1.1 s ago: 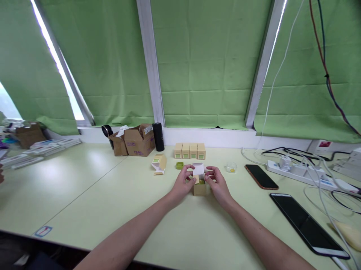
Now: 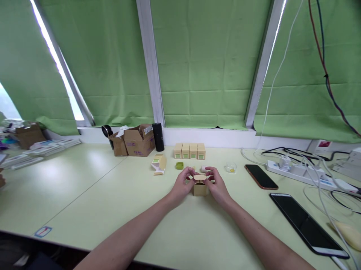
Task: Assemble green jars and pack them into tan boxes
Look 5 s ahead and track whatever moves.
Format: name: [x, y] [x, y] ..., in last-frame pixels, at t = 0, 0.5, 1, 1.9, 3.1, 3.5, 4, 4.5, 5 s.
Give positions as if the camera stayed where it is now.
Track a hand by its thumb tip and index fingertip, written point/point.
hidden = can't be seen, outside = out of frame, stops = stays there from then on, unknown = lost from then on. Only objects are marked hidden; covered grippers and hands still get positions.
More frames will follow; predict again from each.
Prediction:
small tan cardboard box: [200, 187] [200, 187] [200, 187] [199, 186] [202, 182] [202, 182] [213, 156] [210, 155] [210, 153]
left hand: [199, 178]/[195, 176] [197, 178]/[196, 177] [198, 176]/[197, 176] [197, 181]/[197, 175] [186, 175]/[188, 172] [186, 178]/[190, 174] stops
right hand: [203, 177]/[205, 170] [205, 180]/[203, 179] [206, 183]/[203, 183] [206, 186]/[206, 188] [216, 183]/[209, 169] [207, 188]/[202, 174] [216, 159]/[215, 149] [211, 166]/[211, 162] [211, 162]/[209, 155]

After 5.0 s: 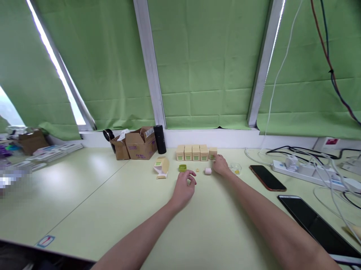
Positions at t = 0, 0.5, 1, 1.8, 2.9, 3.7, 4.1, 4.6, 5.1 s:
green square jar shell: [183, 167] [183, 167] [183, 167] [183, 167] [203, 178] [201, 179] [203, 180] [206, 179] [196, 176]
left hand: [192, 182]/[196, 178] [192, 182]/[196, 178] [193, 183]/[198, 180] [180, 173]/[178, 162] [199, 185]/[201, 172] [199, 176]/[198, 177] [197, 175]/[199, 183] [201, 183]/[201, 179] [199, 182]/[198, 170]
right hand: [215, 163]/[213, 156] [208, 157]/[210, 154] unknown

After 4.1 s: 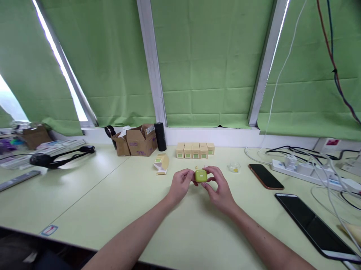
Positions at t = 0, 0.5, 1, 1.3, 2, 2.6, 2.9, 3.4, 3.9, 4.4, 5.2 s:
green square jar shell: [201, 176] [204, 175] [195, 172] [189, 167] [191, 167] [195, 171] [199, 175] [200, 176] [201, 178] [202, 181] [203, 183]
small yellow loop: [197, 167] [197, 167] [197, 167] [197, 167] [200, 174] [204, 181] [209, 176] [208, 173] [207, 178] hidden hidden
left hand: [195, 171]/[197, 179] [199, 180]/[199, 175] [197, 179]/[197, 167] [192, 174]/[187, 163] [194, 175]/[189, 163] [198, 179]/[194, 167] [200, 183]/[198, 170] [201, 185]/[200, 171] [203, 186]/[202, 172] [205, 189]/[206, 174] [206, 192]/[208, 176]
right hand: [204, 182]/[202, 170] [206, 178]/[205, 168] [207, 175]/[206, 170] [207, 180]/[199, 174] [205, 182]/[199, 182] [207, 180]/[205, 180] [211, 173]/[209, 177] [211, 173]/[211, 174] [208, 180]/[207, 177] [210, 181]/[205, 181] [210, 181]/[206, 184]

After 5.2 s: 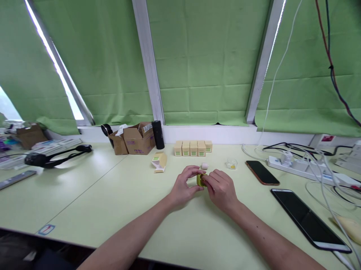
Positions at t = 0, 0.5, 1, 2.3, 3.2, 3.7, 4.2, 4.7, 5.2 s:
green square jar shell: [200, 180] [199, 177] [202, 175] [201, 177] [202, 175] [204, 173] [201, 175] stops
left hand: [203, 188]/[205, 174] [200, 185]/[202, 171] [197, 177]/[198, 168] [196, 177]/[196, 180] [192, 173]/[193, 178] [191, 175]/[193, 167] [197, 180]/[200, 170] stops
right hand: [207, 178]/[203, 181] [208, 181]/[202, 176] [207, 181]/[202, 167] [205, 181]/[201, 171] [206, 179]/[202, 169] [208, 178]/[203, 168] [206, 180]/[199, 175] stops

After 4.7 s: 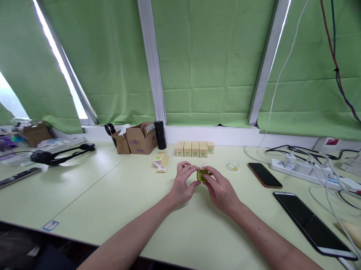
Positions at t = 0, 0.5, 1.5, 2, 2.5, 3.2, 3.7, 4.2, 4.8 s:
green square jar shell: [202, 175] [202, 175] [204, 179] [194, 171] [192, 171] [193, 170] [194, 171] [195, 171] [197, 175]
white jar insert: [206, 166] [206, 166] [206, 166] [206, 166] [207, 166] [208, 170] [209, 173] [207, 171] [204, 175]
small yellow loop: hidden hidden [201, 178] [188, 172] hidden hidden hidden hidden [192, 174]
left hand: [199, 180]/[202, 170] [199, 180]/[202, 170] [201, 185]/[208, 173] [197, 179]/[193, 167] [196, 179]/[191, 167] [198, 178]/[192, 166] [198, 179]/[193, 167] [196, 179]/[194, 167] [198, 182]/[200, 169]
right hand: [208, 181]/[198, 175] [209, 181]/[198, 177] [209, 171]/[205, 179] [212, 174]/[210, 168] [207, 168]/[206, 165] [210, 171]/[209, 168] [207, 175]/[208, 169] [206, 173]/[207, 168] [202, 174]/[202, 173]

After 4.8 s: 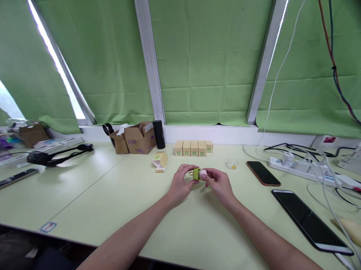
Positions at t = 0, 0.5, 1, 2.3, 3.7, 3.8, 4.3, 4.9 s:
left hand: [197, 181]/[199, 168] [200, 182]/[200, 170] [201, 181]/[200, 170] [202, 175]/[207, 170] [201, 171]/[201, 165] [201, 172]/[201, 165] [203, 174]/[202, 167] [203, 174]/[202, 167]
right hand: [201, 174]/[201, 172] [201, 173]/[200, 173] [202, 171]/[201, 175] [205, 178]/[197, 170] stops

